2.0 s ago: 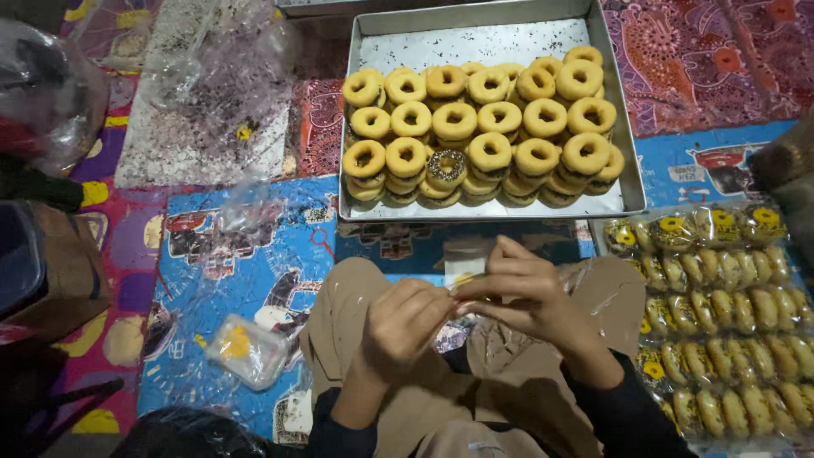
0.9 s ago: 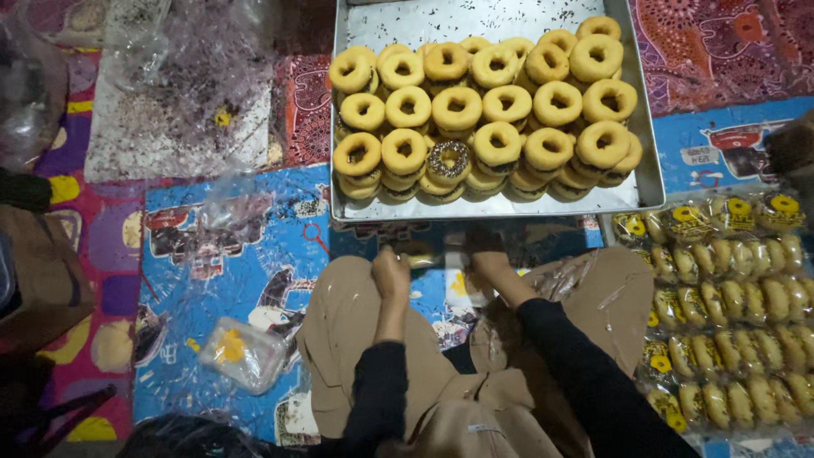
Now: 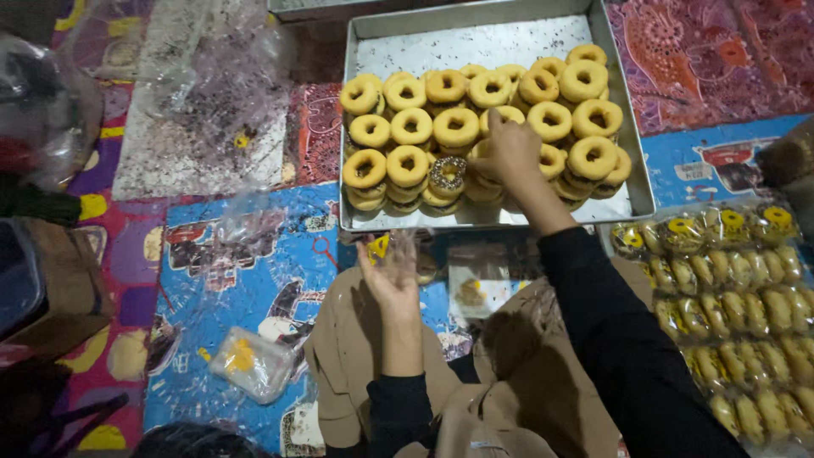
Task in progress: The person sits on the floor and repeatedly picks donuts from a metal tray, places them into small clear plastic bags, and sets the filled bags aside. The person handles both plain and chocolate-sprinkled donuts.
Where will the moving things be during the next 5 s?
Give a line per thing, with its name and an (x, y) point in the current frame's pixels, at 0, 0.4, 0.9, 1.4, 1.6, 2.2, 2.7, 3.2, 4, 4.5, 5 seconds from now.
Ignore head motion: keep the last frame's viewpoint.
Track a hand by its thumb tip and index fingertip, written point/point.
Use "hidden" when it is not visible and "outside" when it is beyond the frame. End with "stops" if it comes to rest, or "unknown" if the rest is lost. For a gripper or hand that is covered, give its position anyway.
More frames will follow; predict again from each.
chocolate-sprinkled donut: (485, 155) (455, 264) (431, 260) (436, 276) (489, 341) (499, 297) (380, 338) (386, 324) (419, 268) stops
clear bag with yellow logo: (385, 251) (413, 251) (423, 261) (432, 279) (491, 335) (502, 299) (378, 331) (385, 326) (419, 268) stops
clear bag with yellow logo: hidden hidden hidden hidden hidden hidden hidden hidden (456, 279) (498, 283) (410, 249)
left hand: (360, 250)/(372, 241) (384, 242)/(392, 226) (396, 239)/(404, 229) (405, 275)/(375, 257) (471, 292)/(459, 285) (486, 324)/(478, 314) (359, 315)/(361, 317) (367, 330)/(361, 340) (466, 282)/(454, 268) (497, 284)/(498, 273) (386, 238)/(399, 236)
right hand: (470, 154)/(498, 113) (460, 289)/(490, 230) (456, 277)/(461, 227) (438, 288)/(440, 246) (495, 302)/(483, 257) (505, 323)/(496, 305) (524, 303)/(526, 280) (411, 332)/(409, 342) (457, 267)/(455, 248) (494, 301)/(485, 287) (516, 179)/(510, 158)

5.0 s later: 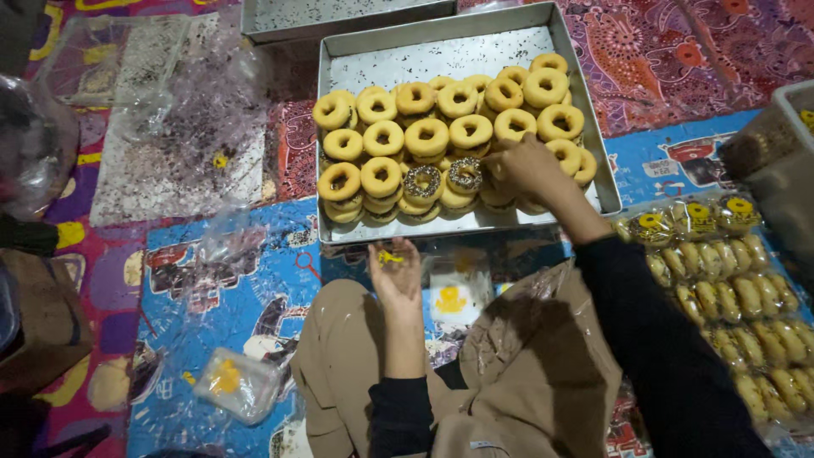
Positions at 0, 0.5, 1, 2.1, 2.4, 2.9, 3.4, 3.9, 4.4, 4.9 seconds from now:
chocolate-sprinkled donut: (404, 275) (404, 275) (404, 275) (404, 275) (404, 275) (404, 275) (404, 275) (556, 263) (746, 247) (809, 233)
clear bag with yellow logo: (404, 275) (404, 275) (404, 275) (404, 275) (404, 275) (404, 275) (404, 275) (556, 263) (746, 247) (813, 232)
chocolate-sprinkled donut: (401, 277) (401, 277) (401, 277) (401, 277) (401, 277) (457, 295) (687, 262) (725, 261) stops
clear bag with yellow logo: (401, 277) (401, 277) (401, 277) (401, 277) (401, 277) (457, 295) (687, 262) (725, 261) stops
chocolate-sprinkled donut: (509, 168) (448, 278) (471, 334) (375, 325) (435, 328) (495, 325) (663, 267) (677, 271) stops
clear bag with yellow logo: (393, 258) (438, 270) (467, 320) (376, 328) (432, 329) (491, 327) (661, 268) (677, 271) stops
left hand: (369, 248)/(382, 246) (392, 255)/(407, 235) (435, 285)/(444, 270) (351, 314)/(338, 327) (401, 307)/(384, 294) (461, 286)/(458, 285) (504, 260)/(526, 269) (427, 269)/(425, 258) (584, 238)/(569, 222) (552, 307)/(521, 265)
right hand: (491, 184)/(484, 164) (450, 298)/(485, 247) (469, 308)/(454, 257) (394, 310)/(391, 321) (441, 333)/(433, 315) (501, 330)/(506, 305) (688, 264)/(708, 258) outside (751, 249)/(779, 227) (757, 233)/(770, 221)

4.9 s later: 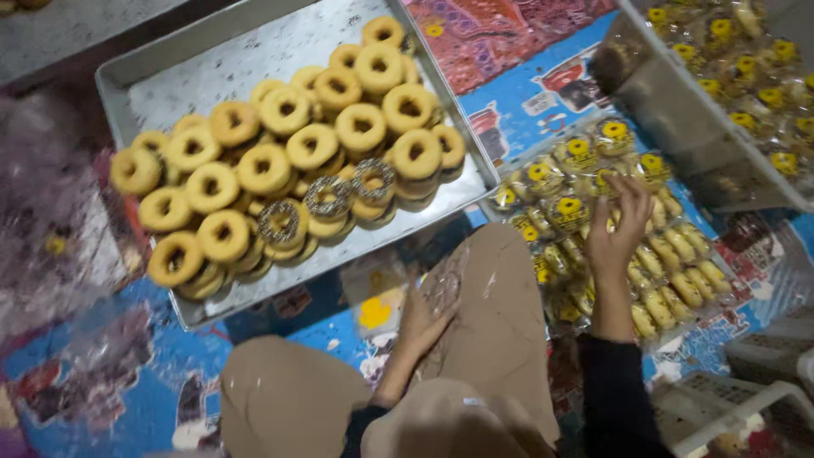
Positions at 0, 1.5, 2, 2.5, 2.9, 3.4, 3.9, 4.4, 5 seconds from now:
chocolate-sprinkled donut: (649, 172) (621, 211) stops
clear bag with yellow logo: (651, 169) (624, 210) stops
chocolate-sprinkled donut: (416, 153) (416, 153) (416, 153) (416, 153) (416, 153) (416, 153) (404, 170) (294, 346) (348, 431)
clear bag with yellow logo: hidden hidden (345, 339) (309, 348) (323, 379) (371, 324) (276, 337) (261, 375) outside
left hand: (453, 309)/(413, 273) (244, 455)/(234, 439) outside (322, 349)/(315, 336) (335, 337)/(351, 333) (340, 403)/(272, 379) (244, 336)/(259, 327) (265, 384)/(238, 343) (316, 451)/(302, 454)
right hand: (602, 194)/(610, 177) (474, 322)/(463, 314) (340, 306)/(348, 294) (341, 323)/(346, 318) (350, 377)/(340, 370) (373, 389)/(384, 298) (395, 215)/(376, 172) (320, 403)/(323, 342) (336, 403)/(325, 374)

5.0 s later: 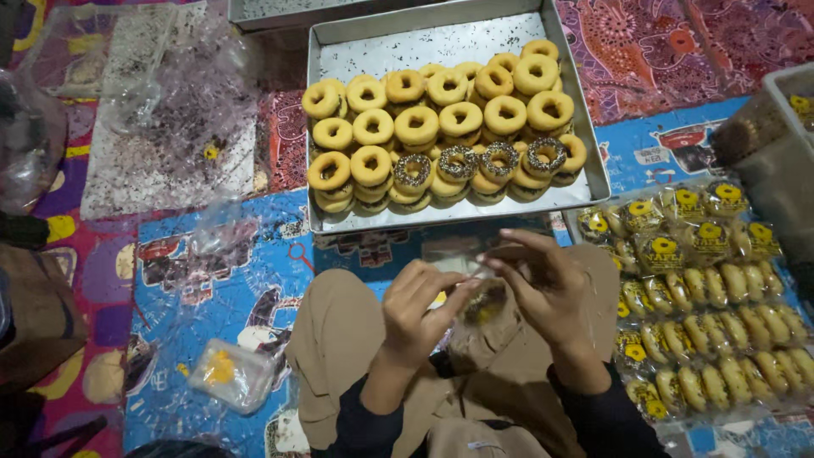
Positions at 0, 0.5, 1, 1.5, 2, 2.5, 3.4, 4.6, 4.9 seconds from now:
chocolate-sprinkled donut: (481, 303) (460, 308) (388, 301) (361, 314) (383, 292) (402, 274) stops
clear bag with yellow logo: (473, 290) (461, 308) (386, 296) (361, 316) (383, 294) (402, 274) stops
chocolate-sprinkled donut: (546, 155) (546, 155) (546, 155) (546, 155) (546, 155) (546, 155) (568, 156) (473, 295) (393, 332)
clear bag with yellow logo: hidden hidden hidden hidden (445, 285) (476, 271) (418, 247) (468, 298) (393, 324)
left hand: (470, 292)/(463, 285) (457, 314)/(448, 300) (386, 311)/(378, 310) (342, 309)/(336, 318) (411, 258)/(400, 260) (488, 273)/(463, 249) (391, 242)/(408, 238) (461, 324)/(459, 308) (369, 290)/(374, 284)
right hand: (495, 263)/(506, 228) (472, 303)/(465, 289) (477, 281)/(471, 251) (382, 306)/(383, 314) (444, 269)/(440, 257) (489, 283)/(484, 267) (545, 177)/(608, 142) (469, 334)/(466, 320) (487, 292)/(480, 261)

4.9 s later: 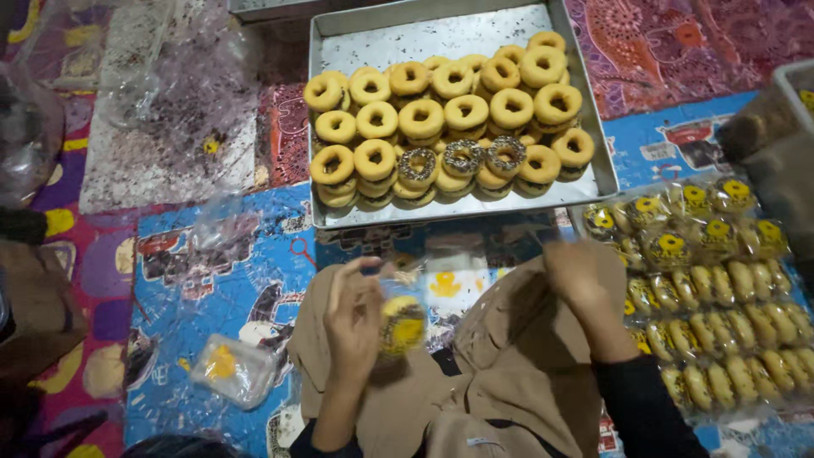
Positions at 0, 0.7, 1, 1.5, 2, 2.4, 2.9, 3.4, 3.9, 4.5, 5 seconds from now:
chocolate-sprinkled donut: (401, 326) (377, 335) (365, 303) (408, 261) stops
clear bag with yellow logo: (401, 318) (376, 327) (365, 305) (408, 260) stops
chocolate-sprinkled donut: (506, 154) (506, 154) (506, 154) (506, 154) (506, 154) (512, 161) (436, 250) (428, 266) (468, 289) (386, 322) (426, 333)
clear bag with yellow logo: hidden hidden hidden (454, 278) (455, 256) (391, 248) (407, 243) (422, 267) (463, 291) (385, 313) (424, 333)
left hand: (376, 284)/(381, 278) (348, 293)/(346, 297) (346, 300)/(337, 319) (406, 254)/(390, 253) (428, 248)/(439, 241) (366, 245)/(380, 239) (369, 242)/(387, 228) (400, 270)/(372, 245) (465, 313)/(458, 304) (359, 271)/(361, 276) (406, 311)/(396, 307)
right hand: (493, 285)/(486, 254) (372, 293)/(377, 293) (388, 296)/(386, 306) (449, 260)/(451, 254) (452, 296)/(447, 264) (502, 179)/(541, 149) (444, 268)/(480, 213) (444, 275)/(453, 230) (476, 321)/(476, 306) (405, 292)/(403, 275) (431, 342)/(426, 315)

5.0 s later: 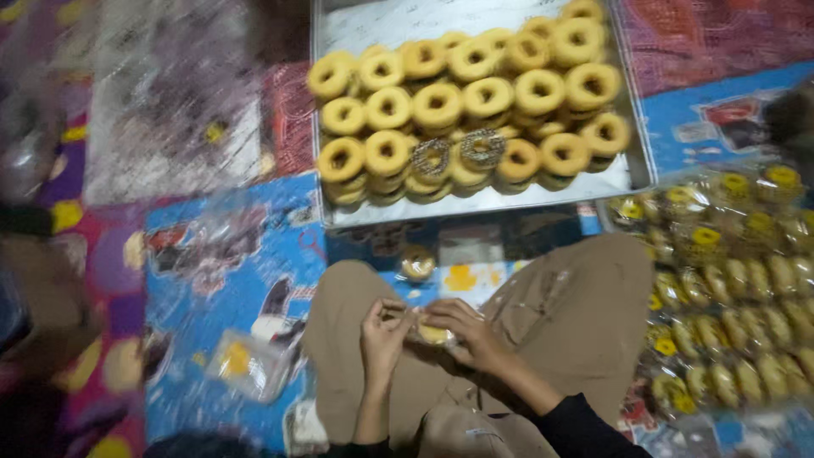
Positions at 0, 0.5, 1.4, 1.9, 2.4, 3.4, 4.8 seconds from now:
chocolate-sprinkled donut: (416, 263) (429, 256) outside outside (803, 264) stops
clear bag with yellow logo: (416, 263) (429, 256) outside outside (805, 264) stops
chocolate-sprinkled donut: (434, 329) (727, 283) (709, 277) stops
clear bag with yellow logo: (431, 329) (726, 284) (709, 277) stops
chocolate-sprinkled donut: (482, 150) (482, 150) (482, 150) (482, 150) (482, 150) (466, 144) (426, 265)
clear bag with yellow logo: hidden hidden hidden hidden (457, 268) (369, 253) (403, 282)
left hand: (412, 311)/(402, 306) (432, 260)/(425, 248) (562, 236)/(567, 230) (425, 249)/(435, 246) (475, 299)/(452, 272) (344, 252)/(355, 245) (386, 285)/(367, 255)
right hand: (439, 344)/(434, 317) (731, 274)/(756, 267) (779, 235)/outside (778, 258)/outside (460, 248)/(456, 225) (458, 175)/(489, 129) (426, 297)/(432, 250)

